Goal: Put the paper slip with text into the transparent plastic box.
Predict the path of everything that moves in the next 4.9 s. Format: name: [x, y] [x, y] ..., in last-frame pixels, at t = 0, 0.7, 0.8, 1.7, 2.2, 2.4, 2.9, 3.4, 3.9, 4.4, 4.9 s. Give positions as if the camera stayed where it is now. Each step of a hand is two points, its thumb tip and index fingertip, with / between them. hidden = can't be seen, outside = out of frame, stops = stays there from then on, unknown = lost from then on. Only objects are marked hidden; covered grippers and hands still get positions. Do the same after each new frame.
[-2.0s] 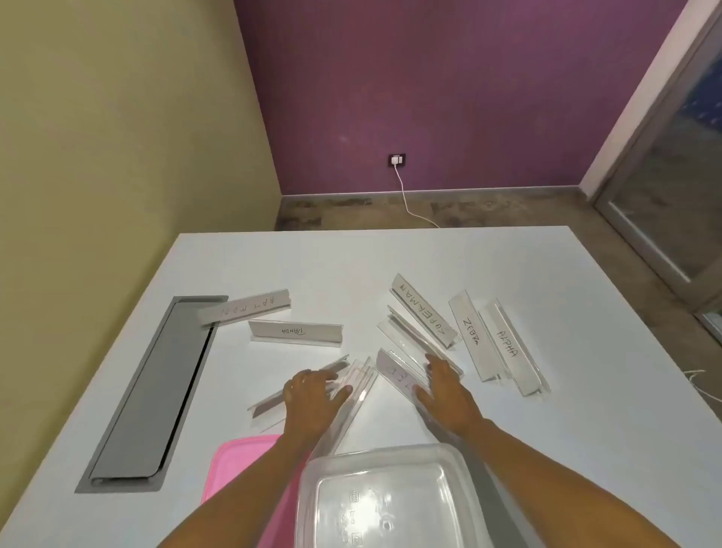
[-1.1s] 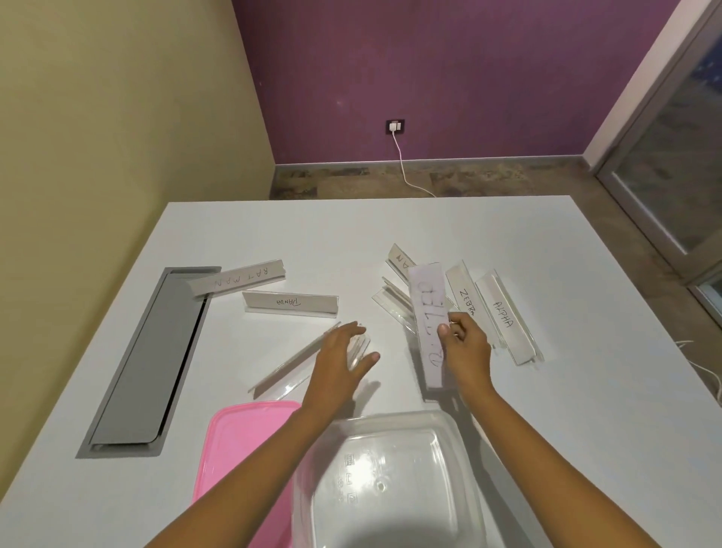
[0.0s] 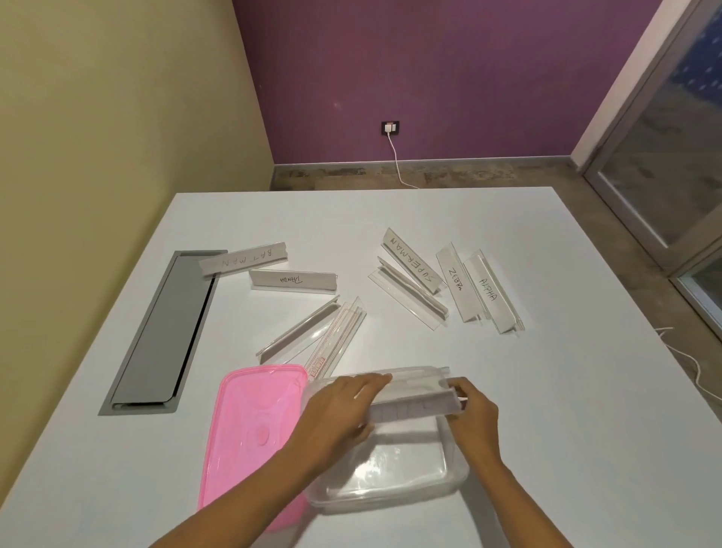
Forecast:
paper slip labeled BITTER: [403, 399] [383, 414] [383, 415] [377, 417] [377, 417] [377, 417] [377, 417] hidden hidden hidden hidden
paper slip labeled TIGER: [335, 339] [335, 339] [335, 339] [340, 334] [352, 316] [354, 309] [364, 377] [370, 418] stops
left hand: [370, 424]/[389, 374] [359, 418]/[381, 379] [359, 420]/[382, 383] [347, 351]/[329, 346] [333, 315]/[344, 320] [337, 292]/[353, 298] [373, 359]/[378, 372] [312, 376]/[315, 370] [309, 384]/[310, 370] [285, 356]/[284, 343] [266, 354]/[274, 357]
right hand: [446, 411]/[439, 390] [447, 403]/[444, 389] [447, 403]/[445, 390] [448, 398]/[444, 387] [438, 394]/[450, 370] [431, 383]/[448, 351] [391, 393]/[386, 344] [390, 426]/[387, 389] [398, 413]/[378, 392] [435, 393]/[414, 362] [437, 386]/[420, 365]

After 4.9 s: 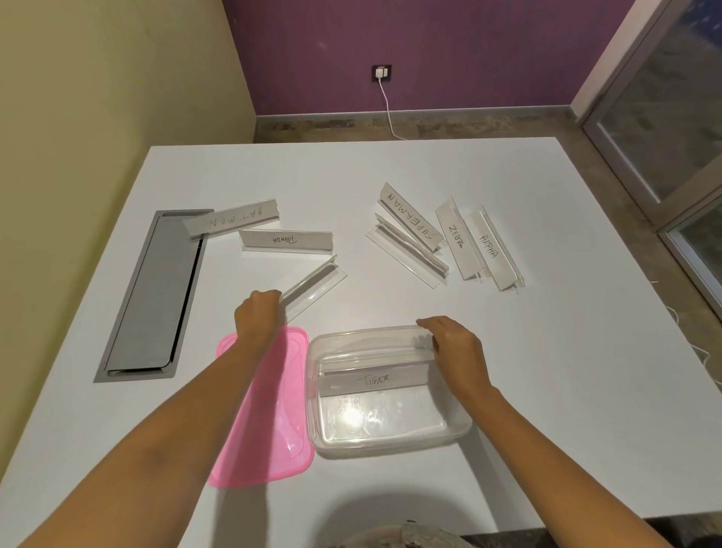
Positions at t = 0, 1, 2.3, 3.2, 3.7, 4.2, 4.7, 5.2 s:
paper slip labeled DOG: [301, 292] [369, 286] [369, 377] [372, 376] [372, 376] [372, 376] [372, 376] hidden
paper slip labeled PANDA: [287, 241] [287, 241] [287, 241] [288, 238] [296, 262] [320, 253] [352, 317] [372, 378]
left hand: [264, 317]/[272, 319] [317, 275]/[338, 264] [307, 347]/[311, 334] [299, 241]/[296, 225] [293, 247]/[301, 250] [304, 235]/[305, 234] [316, 306]/[321, 315] [313, 368]/[307, 342]
right hand: [440, 344]/[423, 324] [377, 308]/[374, 293] [388, 377]/[383, 351] [405, 319]/[397, 322] [405, 322]/[396, 324] [388, 316]/[390, 288] [388, 351]/[390, 320] [436, 372]/[411, 341]

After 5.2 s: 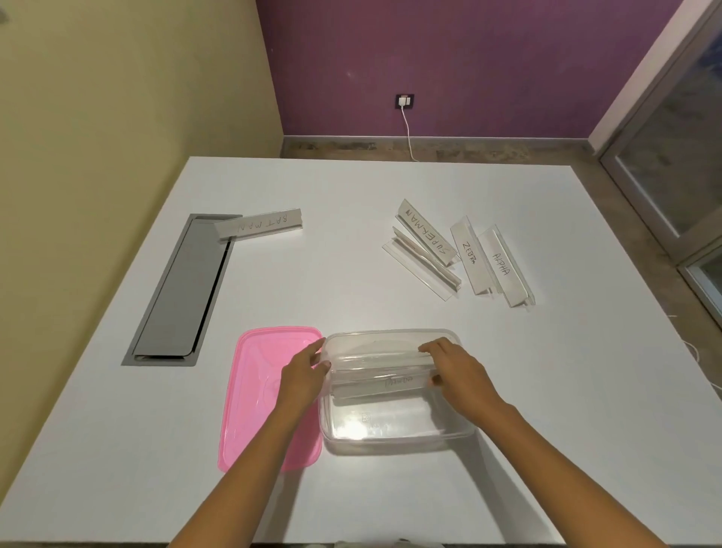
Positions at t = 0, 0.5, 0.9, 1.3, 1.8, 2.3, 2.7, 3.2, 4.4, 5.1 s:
paper slip labeled ELEPHANT: [423, 262] [423, 262] [423, 262] [419, 258] [421, 264] [420, 262] [397, 299] [387, 354] [392, 419] [392, 419]
left hand: [327, 363]/[323, 339] [327, 359]/[322, 341] [328, 346]/[322, 330] [365, 322]/[369, 322] [366, 321]/[371, 326] [379, 313]/[378, 296] [357, 281]/[364, 296] [341, 350]/[352, 338] [334, 358]/[328, 330] [375, 324]/[373, 326]
right hand: [445, 376]/[421, 346] [431, 370]/[416, 347] [415, 340]/[414, 328] [448, 279]/[443, 268] [458, 275]/[451, 272] [467, 287]/[455, 269] [475, 320]/[454, 299] [417, 384]/[415, 332] [426, 358]/[416, 353] [512, 290]/[532, 283]

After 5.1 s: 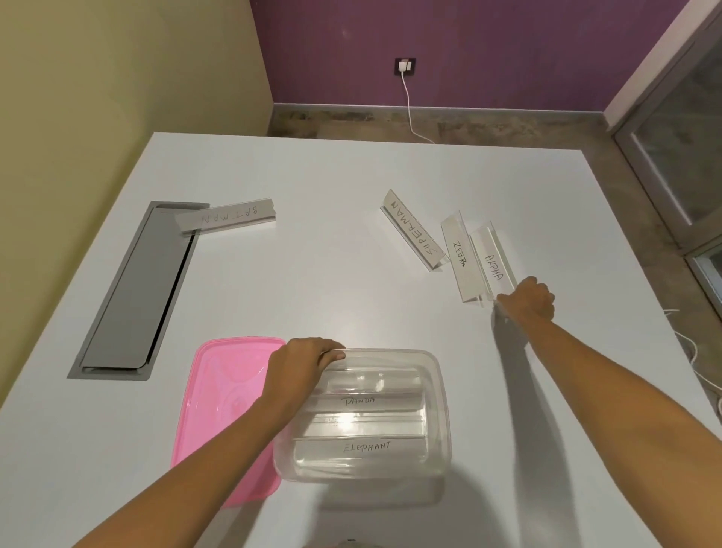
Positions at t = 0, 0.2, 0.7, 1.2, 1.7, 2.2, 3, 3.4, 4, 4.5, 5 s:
paper slip labeled ALPHA: [499, 268] [497, 268] [498, 284] [466, 314] [352, 439] [354, 451] stops
paper slip labeled ZEBRA: [463, 256] [463, 256] [463, 256] [463, 256] [463, 256] [463, 256] [461, 258] [460, 255] [466, 277] [474, 282] [382, 347]
left hand: [343, 346]/[342, 345] [343, 347]/[343, 346] [342, 349]/[342, 344] [291, 362]/[294, 344] [283, 376]/[287, 355] [283, 376]/[289, 357] [374, 358]/[381, 347] [367, 350]/[377, 344] [366, 350]/[378, 346] [297, 357]/[287, 331] [277, 383]/[285, 362]
right hand: [504, 300]/[527, 292] [495, 298]/[525, 295] [492, 315]/[527, 314] [467, 360]/[492, 340] [402, 451]/[390, 410] [404, 445]/[385, 419] [469, 301]/[469, 288] [458, 286]/[485, 273] [456, 311]/[487, 307] [455, 326]/[460, 322] [393, 419]/[412, 367]

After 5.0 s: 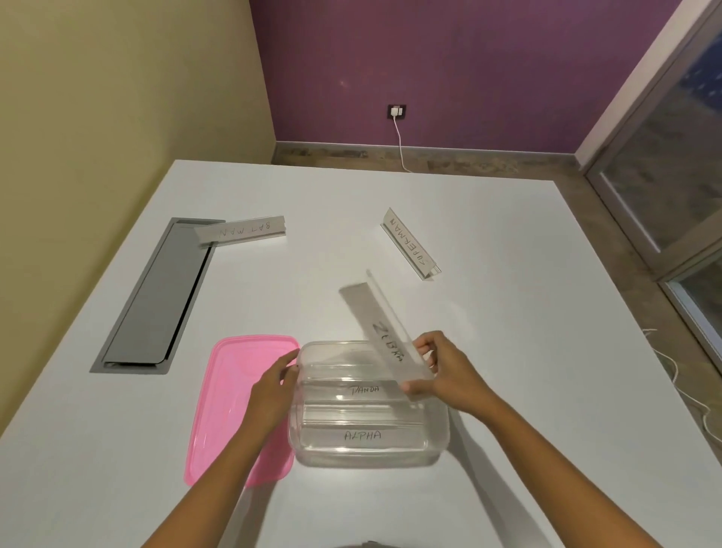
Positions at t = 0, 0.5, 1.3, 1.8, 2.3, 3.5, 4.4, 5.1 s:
paper slip labeled ZEBRA: [386, 336] [359, 423] [363, 434] [366, 435] [366, 435] [366, 435] hidden hidden
paper slip labeled SUPERMAN: [410, 243] [410, 243] [410, 243] [410, 243] [409, 240] [368, 304] [365, 435] [365, 433]
left hand: [293, 365]/[299, 350] [297, 368]/[298, 353] [300, 364]/[296, 343] [357, 340]/[365, 329] [360, 339]/[365, 333] [398, 327]/[376, 309] [340, 438]/[366, 394] [342, 358]/[344, 340]
right hand: [399, 392]/[414, 350] [405, 433]/[390, 389] [391, 419]/[375, 401] [436, 298]/[426, 286] [435, 267]/[432, 258] [390, 371]/[394, 362] [439, 388]/[438, 383] [432, 356]/[433, 342]

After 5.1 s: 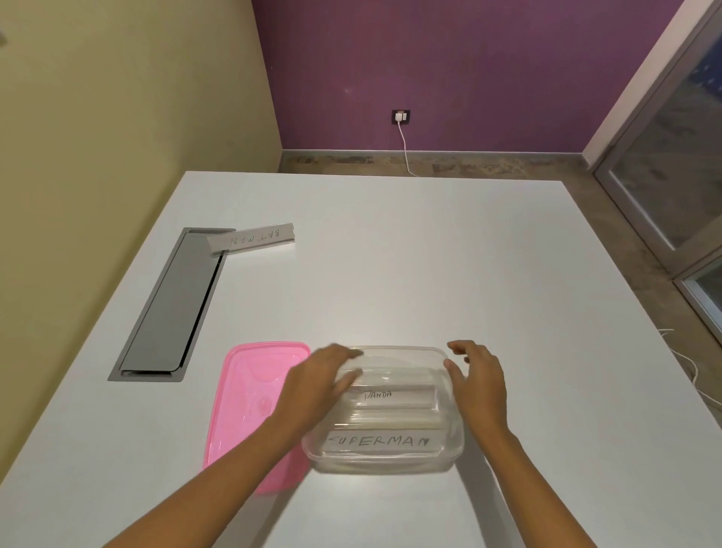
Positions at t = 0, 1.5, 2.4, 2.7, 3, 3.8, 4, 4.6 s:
paper slip labeled BATMAN: [252, 238] [268, 251] [331, 315] [371, 374] [377, 411] [376, 435] stops
left hand: [354, 363]/[356, 345] [259, 237]/[261, 241] [315, 319]/[315, 318] [322, 369]/[308, 345] [334, 412]/[322, 404] [314, 432]/[317, 429] [322, 425]/[324, 425] [298, 495]/[285, 485]
right hand: [444, 360]/[444, 346] [401, 338]/[397, 337] [368, 351]/[371, 324] [415, 395]/[411, 358] [434, 420]/[417, 383] [442, 419]/[420, 401] [421, 423]/[409, 397] [396, 467]/[394, 460]

